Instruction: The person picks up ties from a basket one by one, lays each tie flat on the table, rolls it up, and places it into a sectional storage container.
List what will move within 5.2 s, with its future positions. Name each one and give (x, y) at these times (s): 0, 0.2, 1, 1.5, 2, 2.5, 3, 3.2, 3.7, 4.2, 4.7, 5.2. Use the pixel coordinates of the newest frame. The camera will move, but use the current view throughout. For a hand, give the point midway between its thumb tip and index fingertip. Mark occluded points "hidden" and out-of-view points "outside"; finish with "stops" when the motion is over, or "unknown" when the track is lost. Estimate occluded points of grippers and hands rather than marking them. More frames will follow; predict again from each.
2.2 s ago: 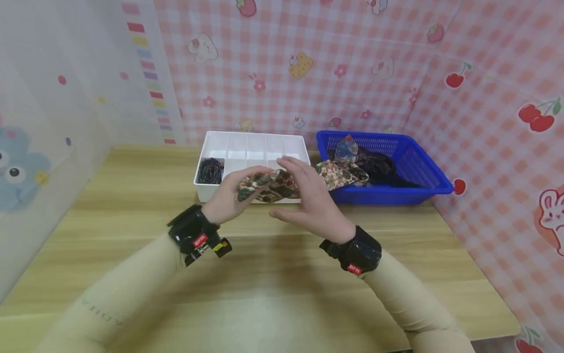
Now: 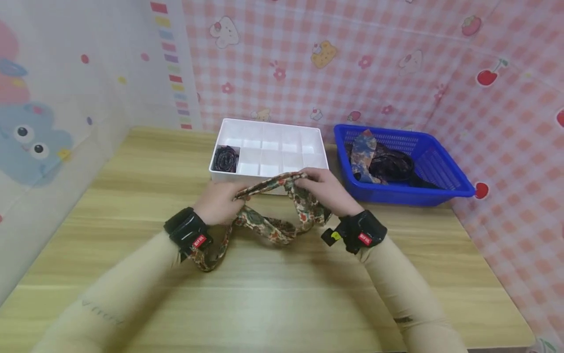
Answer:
cream, green and red patterned tie: (269, 208) (273, 175) (269, 200) (260, 225) (265, 226) (255, 225) (246, 224) (246, 224) (282, 221) (281, 222) (292, 220) (312, 224)
left hand: (249, 194) (233, 191) (170, 195) (160, 217) (153, 209) (137, 215) (131, 207) (130, 207) (159, 211) (167, 199) (159, 197) (195, 188)
right hand: (295, 184) (322, 167) (370, 198) (357, 234) (377, 217) (379, 243) (378, 226) (374, 229) (393, 225) (389, 218) (257, 221) (221, 231)

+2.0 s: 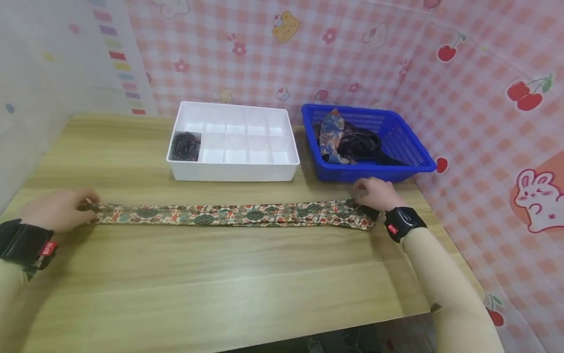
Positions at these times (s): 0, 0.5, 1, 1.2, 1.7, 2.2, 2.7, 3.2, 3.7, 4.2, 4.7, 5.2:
cream, green and red patterned tie: (234, 215) (222, 215) (213, 215) (213, 215) (251, 209) (250, 210) (261, 207) (282, 210) (286, 209) (284, 209) (291, 209) (299, 209)
left hand: (105, 207) (87, 215) (77, 207) (77, 207) (111, 208) (120, 195) (111, 193) (152, 180) (169, 196) (149, 209) (177, 192) (189, 207)
right hand: (347, 197) (349, 223) (348, 205) (344, 209) (362, 204) (358, 197) (223, 212) (185, 224) (178, 216) (176, 218) (180, 196) (209, 205)

